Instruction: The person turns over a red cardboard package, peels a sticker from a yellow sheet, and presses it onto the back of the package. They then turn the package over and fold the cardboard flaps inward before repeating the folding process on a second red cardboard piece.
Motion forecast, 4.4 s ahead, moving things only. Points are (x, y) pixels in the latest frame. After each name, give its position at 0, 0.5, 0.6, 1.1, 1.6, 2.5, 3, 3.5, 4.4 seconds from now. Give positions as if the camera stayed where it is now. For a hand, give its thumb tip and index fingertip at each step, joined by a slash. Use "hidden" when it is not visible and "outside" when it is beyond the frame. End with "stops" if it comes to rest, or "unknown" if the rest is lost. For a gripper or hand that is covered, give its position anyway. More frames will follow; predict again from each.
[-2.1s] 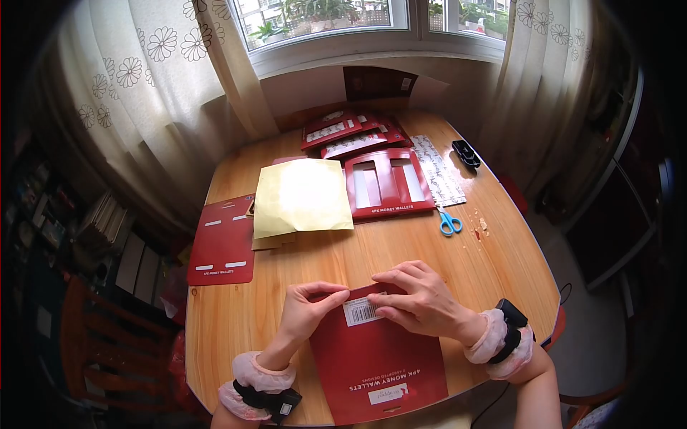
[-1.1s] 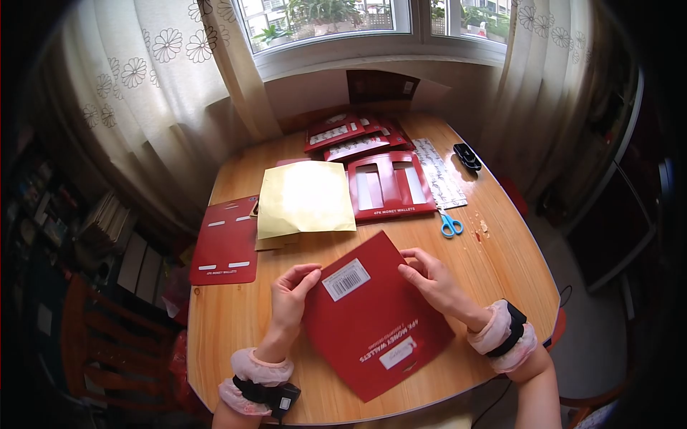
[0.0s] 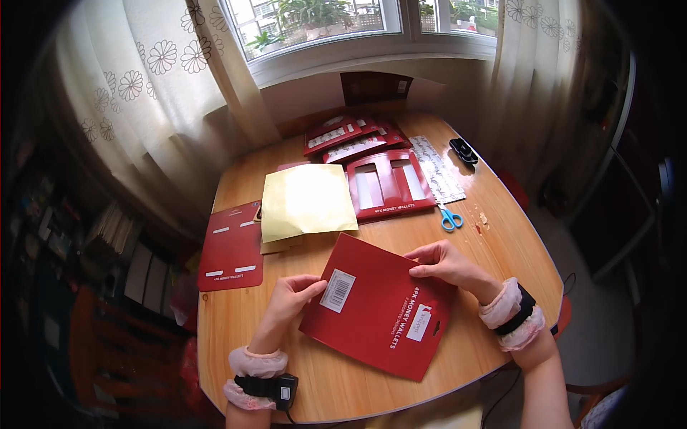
red cardboard money wallet package: (377, 307) (359, 284) (351, 261) (356, 257) (376, 260) (379, 264) (377, 266) (381, 265) (380, 272)
left hand: (323, 279)/(328, 282) (294, 263)/(304, 266) (284, 258)/(295, 259) (289, 262)/(279, 239) (308, 272)/(300, 249) (312, 270)/(323, 268) (310, 268)/(319, 271) (320, 276)/(325, 268) (319, 273)/(325, 270)
right hand: (411, 272)/(401, 260) (426, 242)/(411, 240) (424, 243)/(410, 239) (426, 248)/(422, 241) (431, 242)/(426, 242) (425, 239)/(420, 224) stops

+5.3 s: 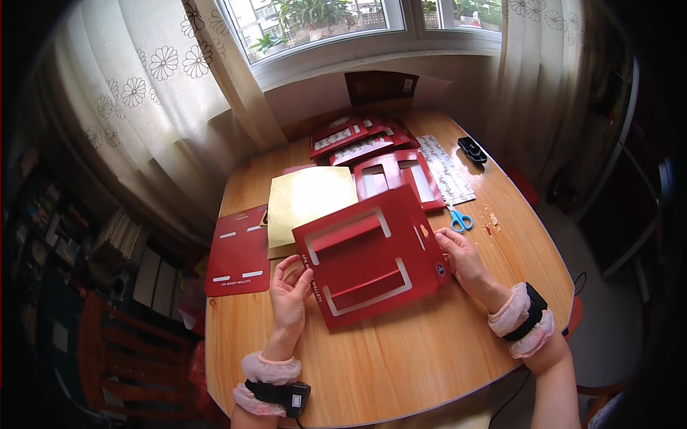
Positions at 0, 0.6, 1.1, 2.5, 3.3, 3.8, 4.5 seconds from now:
red cardboard money wallet package: (370, 258) (363, 258) (386, 300) (355, 270) (384, 297) (392, 300) (389, 301)
left hand: (311, 273)/(300, 257) (266, 267)/(288, 256) (321, 279)/(333, 272) (281, 271)/(270, 259) (327, 282)/(322, 266) (333, 287)/(342, 279) (346, 293)/(364, 292)
right hand: (437, 236)/(430, 236) (425, 263)/(418, 247) (433, 248)/(430, 251) (431, 245)/(422, 240) (441, 235)/(431, 239) (439, 234)/(431, 236) (429, 242)/(426, 238)

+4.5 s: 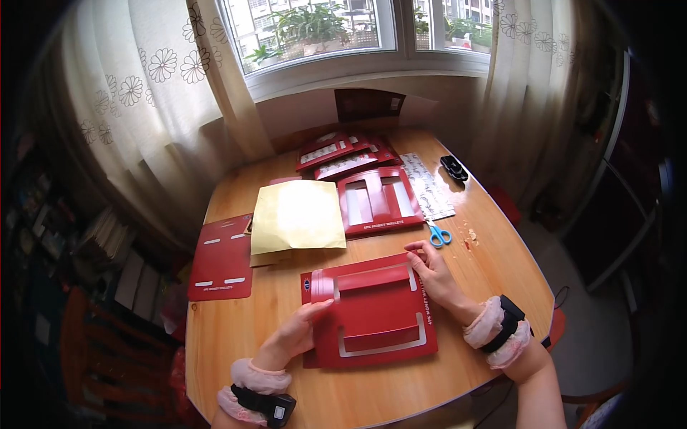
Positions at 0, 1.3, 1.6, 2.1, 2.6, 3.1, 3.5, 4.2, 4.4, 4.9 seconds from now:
left hand: (326, 301)/(344, 302) (324, 298)/(339, 293) (321, 295)/(331, 288) (323, 296)/(333, 290) (322, 308)/(337, 300) (317, 305)/(333, 298) (311, 303)/(335, 299) (316, 303)/(342, 300) stops
right hand: (408, 255)/(405, 251) (384, 299)/(382, 288) (383, 301)/(381, 289) (381, 307)/(380, 293) (378, 321)/(374, 302) (376, 323)/(371, 298) (376, 326)/(367, 296) stops

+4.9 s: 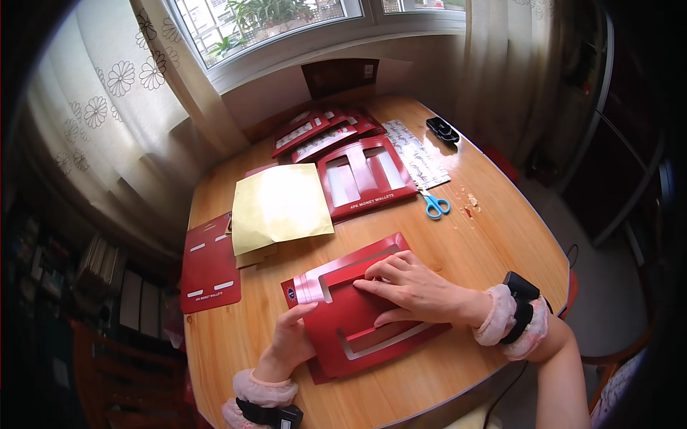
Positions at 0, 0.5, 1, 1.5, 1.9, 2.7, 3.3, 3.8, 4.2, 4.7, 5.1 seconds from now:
left hand: (310, 305)/(338, 294) (311, 307)/(340, 298) (314, 309)/(340, 297) (312, 297)/(340, 295) (306, 295)/(334, 292) (306, 310)/(336, 291) (308, 315)/(339, 300) (323, 307)/(341, 302) (325, 307)/(341, 302) (317, 311)/(338, 299) (315, 311)/(339, 302)

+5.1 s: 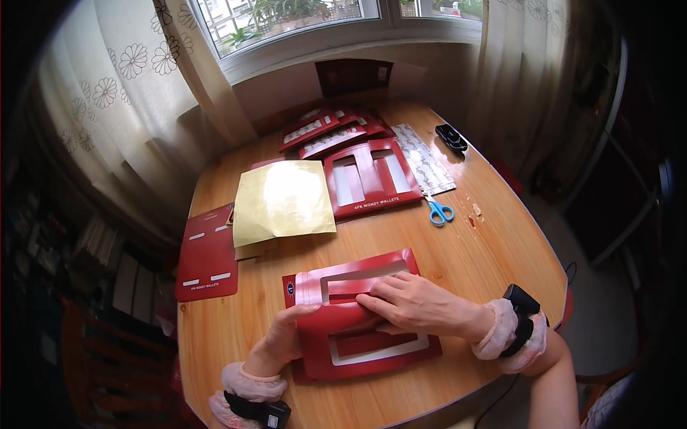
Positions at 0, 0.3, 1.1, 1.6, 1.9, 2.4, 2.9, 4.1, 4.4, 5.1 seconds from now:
red cardboard money wallet package: (362, 315) (362, 314) (360, 312) (364, 313) (366, 312) (364, 317) (365, 323) (365, 325) stops
left hand: (312, 308)/(337, 301) (306, 302)/(330, 298) (291, 293)/(329, 292) (297, 305)/(332, 300) (309, 305)/(320, 291) (354, 331)/(356, 293) (354, 336)/(360, 296) (349, 342)/(362, 316) (350, 341)/(364, 314) (355, 343)/(365, 316)
right hand: (381, 326)/(363, 297) (382, 327)/(363, 295) (381, 325)/(366, 295) (384, 326)/(366, 296) (386, 321)/(373, 295) (384, 325)/(370, 299) (399, 323)/(382, 297) (404, 314)/(394, 308) (403, 316)/(392, 307) (379, 333)/(387, 314)

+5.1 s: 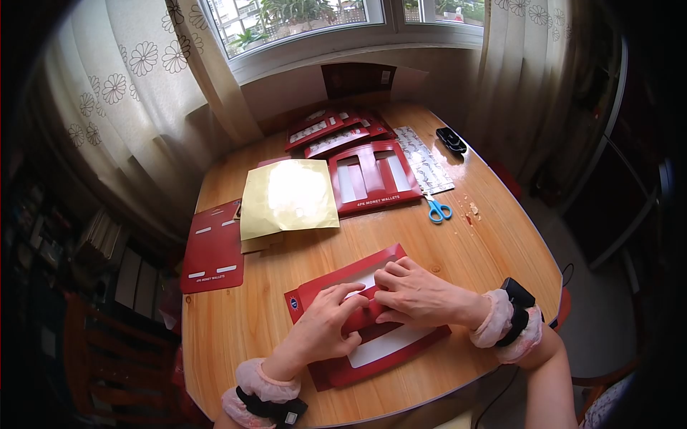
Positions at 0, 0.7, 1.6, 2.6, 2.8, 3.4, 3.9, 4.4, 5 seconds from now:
left hand: (357, 331)/(366, 304) (366, 329)/(365, 309) (366, 328)/(363, 309) (361, 321)/(364, 306) (361, 324)/(368, 309) (358, 330)/(350, 313) (357, 334)/(342, 323) stops
right hand: (379, 320)/(387, 303) (381, 325)/(386, 312) (387, 325)/(396, 310) (385, 324)/(393, 308) (385, 324)/(389, 308) (371, 327)/(374, 323) (396, 307)/(407, 308) (372, 326)/(377, 323) (384, 313)/(389, 310)

